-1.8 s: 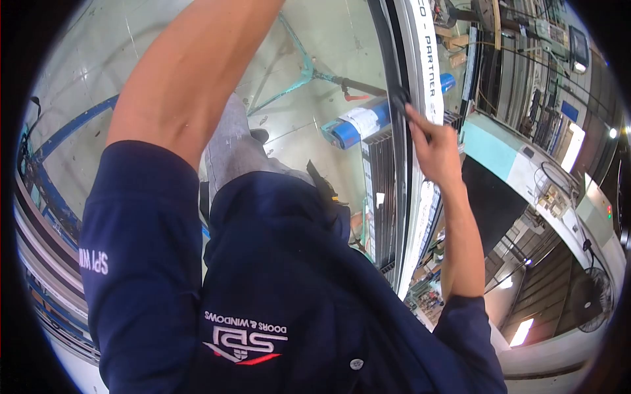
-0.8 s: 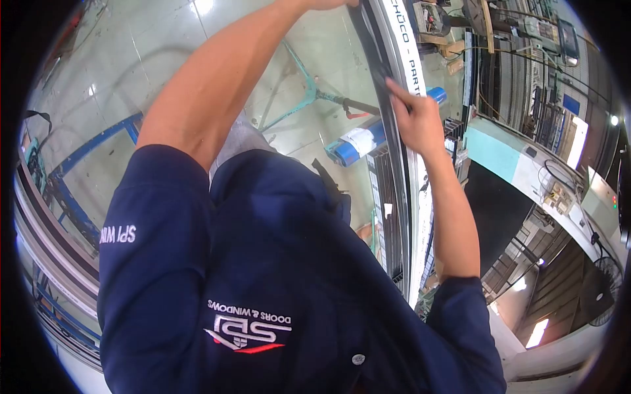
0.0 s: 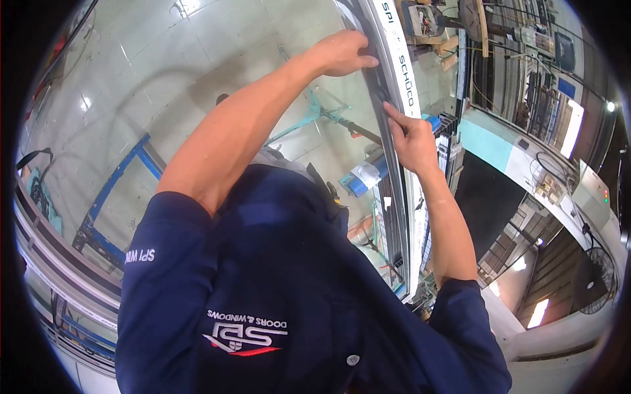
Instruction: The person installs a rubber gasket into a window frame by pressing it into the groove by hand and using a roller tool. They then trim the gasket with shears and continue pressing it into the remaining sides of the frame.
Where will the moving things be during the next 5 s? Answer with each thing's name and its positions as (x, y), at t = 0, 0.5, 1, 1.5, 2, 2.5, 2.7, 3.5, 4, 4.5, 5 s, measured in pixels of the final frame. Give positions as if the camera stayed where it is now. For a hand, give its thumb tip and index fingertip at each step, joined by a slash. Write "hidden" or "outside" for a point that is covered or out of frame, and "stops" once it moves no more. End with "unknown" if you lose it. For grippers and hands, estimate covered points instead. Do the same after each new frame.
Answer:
black rubber gasket strip: (376, 87) (372, 83) (364, 56) (354, 35) (362, 52) (364, 56) (360, 51) (358, 36) (355, 35) (352, 22) (355, 32)
black hand roller tool: (385, 104) (387, 117) (377, 78) (362, 49) (370, 69) (389, 99) (379, 76) (376, 69) (369, 59) (364, 45) (348, 10)
left hand: (375, 63)/(358, 52) outside outside stops
right hand: (396, 127)/(390, 113) (396, 131)/(389, 116) (389, 106)/(382, 90) (374, 72)/(368, 58) (378, 85)/(371, 69) (398, 115)/(392, 99) (391, 95)/(383, 80) (391, 87)/(382, 73) (384, 75)/(375, 61) (378, 60)/(370, 46) (369, 35)/(360, 22)

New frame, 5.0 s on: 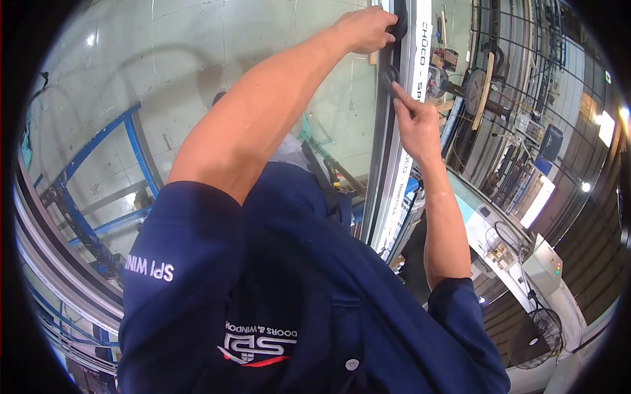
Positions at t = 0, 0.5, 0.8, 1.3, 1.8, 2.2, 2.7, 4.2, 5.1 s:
black rubber gasket strip: (385, 98) (384, 105) (386, 90) (396, 48) (387, 12) (388, 3) (389, 5) outside outside
black hand roller tool: (392, 81) (393, 91) (397, 79) (404, 71) (396, 28) (396, 35) (396, 37) outside outside
left hand: (391, 39)/(386, 30) (390, 40)/(386, 31) (391, 39)/(385, 27) outside outside outside outside outside outside
right hand: (400, 111)/(396, 95) (401, 111)/(397, 96) (404, 100)/(399, 86) (411, 93)/(404, 78) (406, 52)/(399, 40) (407, 52)/(402, 39) (405, 50)/(398, 40) outside outside

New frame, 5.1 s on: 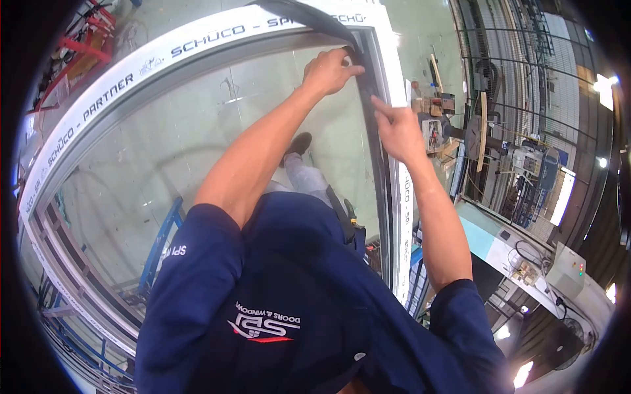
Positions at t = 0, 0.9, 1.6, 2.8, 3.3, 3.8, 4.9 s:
black rubber gasket strip: (367, 94) (371, 100) (383, 116) (384, 143) (376, 147) (378, 158) (382, 178)
black hand roller tool: (374, 99) (385, 179) (410, 154) hidden hidden hidden hidden
yellow and black shears: (351, 214) (351, 214) (351, 214) (351, 214) (351, 214) (351, 214) (282, 256)
left hand: (361, 68)/(350, 60) (248, 148)/(243, 147) (388, 52)/(378, 46) (348, 64)/(345, 49) (368, 45)/(374, 33) (352, 37)/(361, 26) (358, 42)/(360, 30)
right hand: (382, 117)/(379, 102) (386, 197)/(386, 181) (407, 159)/(399, 157) (241, 260)/(241, 256) (219, 229)/(220, 227) (306, 218)/(315, 204) (309, 274)/(310, 273)

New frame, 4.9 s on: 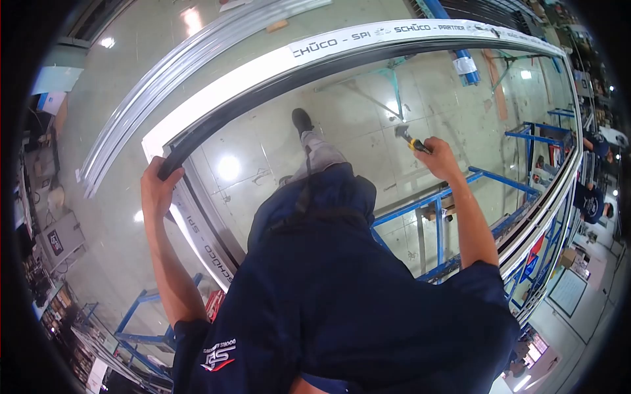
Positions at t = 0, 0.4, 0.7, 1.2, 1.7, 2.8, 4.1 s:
black rubber gasket strip: (311, 73) (309, 74) (292, 81) (283, 85) (257, 96) (264, 92) (266, 94)
yellow and black shears: (414, 143) (370, 132) (317, 134) (292, 136) (301, 141) (307, 157) (277, 159)
left hand: (180, 170)/(170, 169) (180, 172)/(170, 168) (178, 174)/(169, 169) (179, 172)/(170, 169) (171, 166)/(166, 166) (177, 153)/(168, 148) (182, 164)/(171, 161)
right hand: (418, 154)/(418, 150) (377, 149)/(357, 123) (320, 146)/(314, 136) (287, 146)/(301, 140) (305, 154)/(310, 150) (314, 164)/(311, 161) (282, 171)/(284, 164)

